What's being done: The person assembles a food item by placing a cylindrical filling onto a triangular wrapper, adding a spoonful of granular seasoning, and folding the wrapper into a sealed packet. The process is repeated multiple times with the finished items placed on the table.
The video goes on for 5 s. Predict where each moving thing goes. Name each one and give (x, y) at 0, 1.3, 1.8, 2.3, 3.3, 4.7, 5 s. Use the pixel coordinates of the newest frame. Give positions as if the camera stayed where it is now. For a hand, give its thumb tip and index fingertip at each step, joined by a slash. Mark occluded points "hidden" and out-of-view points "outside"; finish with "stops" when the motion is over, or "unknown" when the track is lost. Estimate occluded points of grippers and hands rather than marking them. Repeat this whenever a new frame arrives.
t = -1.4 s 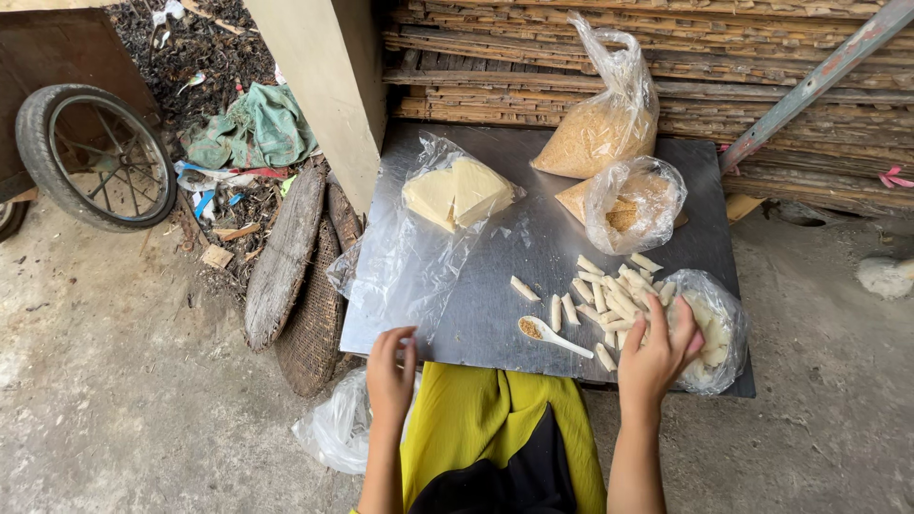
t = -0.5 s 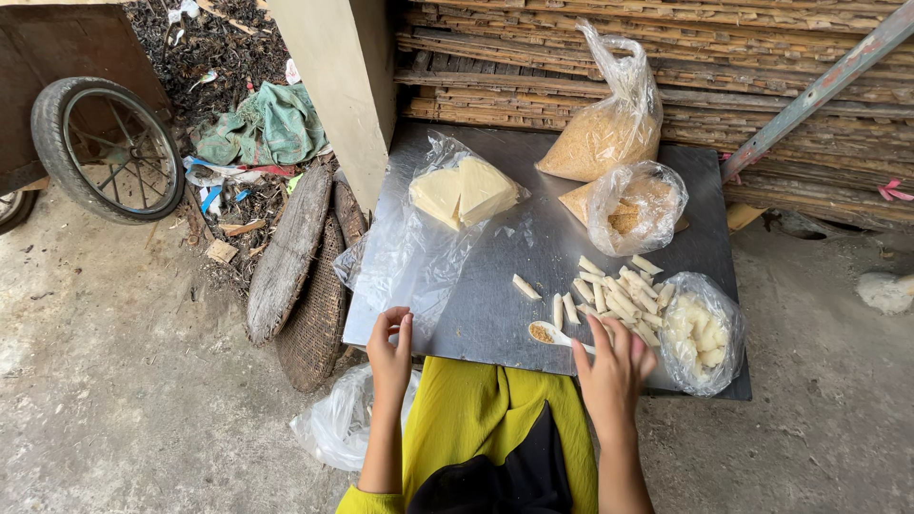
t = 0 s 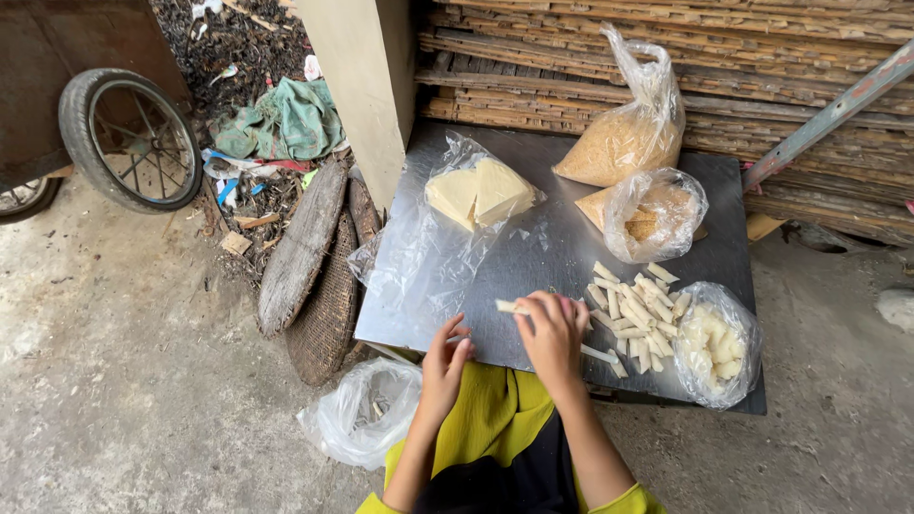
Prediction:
small rolled wrapper packet: (511, 307) (473, 332) (619, 335) hidden hidden hidden hidden
small stack of triangular wrappers: hidden hidden hidden hidden (451, 204) (489, 328) (436, 310)
left hand: (466, 344)/(460, 319) (462, 341)/(458, 333) (482, 349)/(479, 334) (396, 303)/(405, 294) (459, 217)/(456, 205) (440, 331)/(423, 308) (418, 334)/(409, 317)
right hand: (516, 316)/(521, 303) (494, 350)/(496, 339) (604, 320)/(609, 313) (633, 324)/(645, 308) (536, 385)/(532, 370) (491, 330)/(497, 306) (430, 354)/(432, 300)

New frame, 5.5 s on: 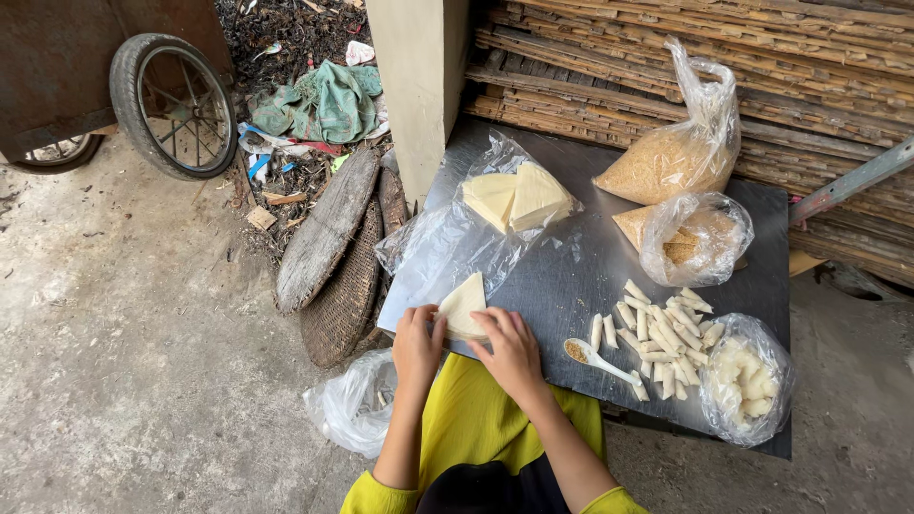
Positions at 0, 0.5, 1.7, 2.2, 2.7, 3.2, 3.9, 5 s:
thin triangular wrapper: hidden hidden (546, 322) (542, 323) (528, 328) (525, 332) (525, 332) (578, 235)
thin triangular wrapper: hidden hidden hidden hidden hidden hidden (505, 349) (481, 332)
left hand: (442, 318)/(434, 307) (452, 313)/(448, 309) (451, 326)/(443, 305) (523, 332)/(519, 330) (513, 331)/(514, 329) (507, 334)/(509, 332) (499, 329)/(503, 333) (454, 323)/(457, 326)
right hand: (472, 342)/(476, 315) (476, 336)/(483, 313) (544, 325)/(544, 312) (539, 331)/(535, 316) (522, 338)/(517, 335) (518, 340)/(512, 335) (514, 347)/(512, 345) (556, 246)/(558, 250)

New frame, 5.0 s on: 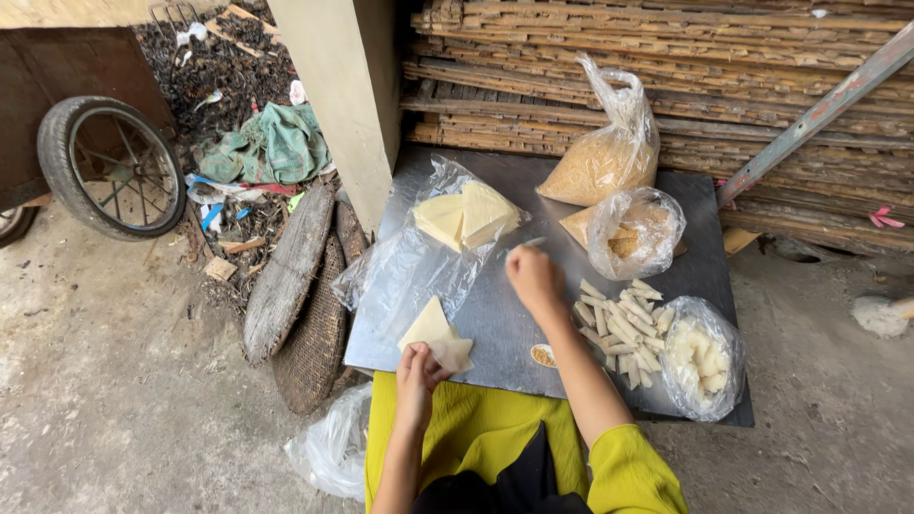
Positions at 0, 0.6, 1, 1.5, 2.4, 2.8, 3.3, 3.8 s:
thin triangular wrapper: (527, 248) (508, 265) stops
thin triangular wrapper: (451, 353) (455, 357) (472, 342) (511, 290) stops
thin triangular wrapper: hidden hidden hidden hidden hidden hidden (425, 325) (503, 300)
left hand: (424, 348)/(428, 350) (443, 357)/(439, 339) (459, 340)/(456, 324) (439, 358)/(434, 342) (407, 348)/(402, 344) (406, 345)/(402, 342) (426, 341)/(418, 327) (422, 349)/(417, 335)
right hand: (512, 259)/(515, 263) (472, 278)/(484, 274) (476, 357)/(487, 339) (520, 281)/(516, 276) (515, 305)/(508, 298) (500, 322)/(501, 286) (451, 320)/(451, 311) (511, 301)/(510, 293)

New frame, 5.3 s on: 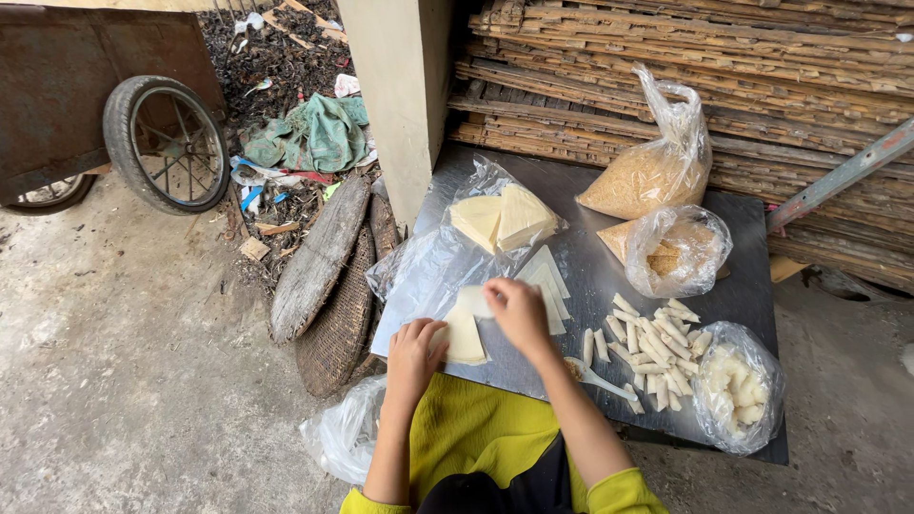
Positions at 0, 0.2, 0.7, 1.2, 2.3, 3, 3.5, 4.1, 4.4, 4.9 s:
thin triangular wrapper: (476, 301) (533, 269) (532, 318) (535, 329) stops
thin triangular wrapper: hidden hidden hidden (459, 345) (525, 346) (531, 343) (539, 352) stops
left hand: (445, 344)/(441, 322) (446, 344)/(439, 321) (444, 352)/(446, 340) (446, 334)/(443, 331) (518, 368)/(513, 341) (515, 364)/(517, 355) (523, 369)/(525, 364) (525, 369)/(527, 362) (525, 370)/(525, 362) (476, 352)/(472, 333)
right hand: (485, 292)/(485, 287) (535, 267)/(536, 265) (535, 336)/(537, 330) (526, 351)/(528, 332) (532, 356)/(535, 350) (529, 377)/(536, 362) (608, 393)/(618, 381) (577, 394)/(590, 375) (544, 382)/(551, 374) (549, 389)/(557, 378)

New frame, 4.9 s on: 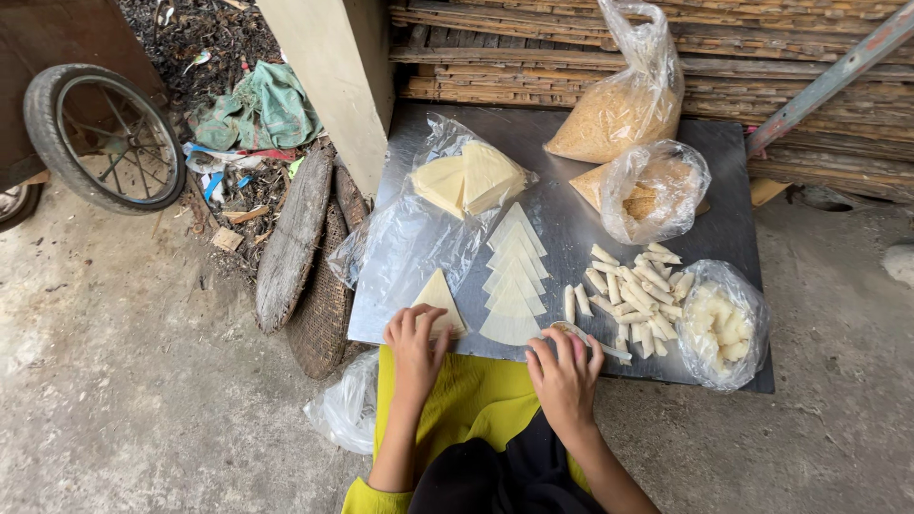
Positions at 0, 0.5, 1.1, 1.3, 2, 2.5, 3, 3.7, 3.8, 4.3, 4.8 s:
thin triangular wrapper: hidden hidden (415, 286) (406, 292) (501, 322) (505, 339) (513, 345) stops
left hand: (450, 329)/(443, 311) (434, 331)/(431, 325) (398, 287)/(403, 289) (384, 283)/(393, 286) (483, 337)/(486, 328) (487, 354)/(487, 346) (493, 363)/(493, 351) (486, 366)/(489, 354) (483, 369)/(489, 356) (478, 370)/(486, 358) (477, 373)/(485, 358)
right hand: (529, 355)/(535, 343) (533, 363)/(536, 354) (532, 369)/(533, 360) (531, 369)/(531, 359) (518, 338)/(520, 330) (521, 366)/(524, 357) (643, 354)/(646, 337) (733, 378)/(724, 343) (737, 377)/(729, 360) (738, 362)/(727, 323) (725, 344)/(715, 332)

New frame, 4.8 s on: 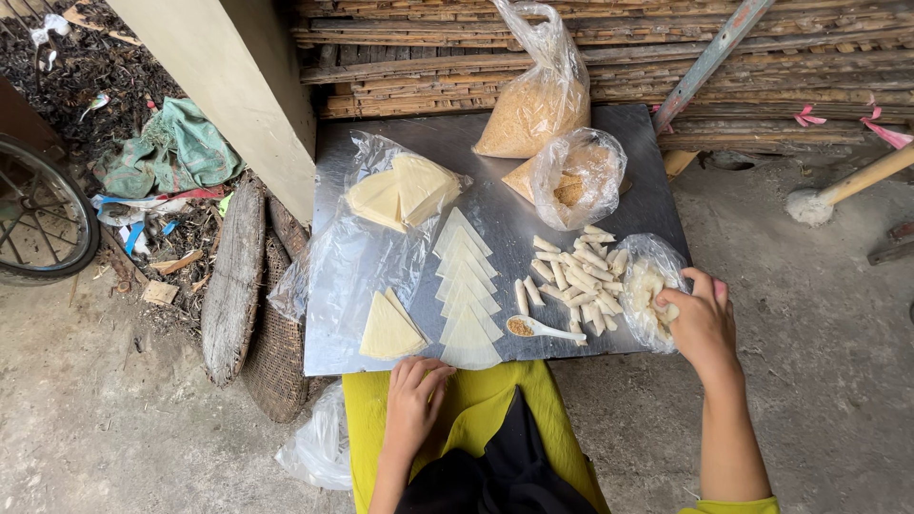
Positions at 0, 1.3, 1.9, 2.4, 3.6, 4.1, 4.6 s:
left hand: (441, 384)/(447, 369) (476, 349)/(442, 309) (476, 348)/(440, 309) (476, 349)/(440, 309) (453, 312)/(439, 281) stops
right hand: (668, 314)/(658, 304) (486, 330)/(473, 302) (513, 317)/(462, 298) (497, 324)/(457, 297) (501, 279)/(458, 256) (507, 274)/(452, 265) (497, 255)/(455, 233)

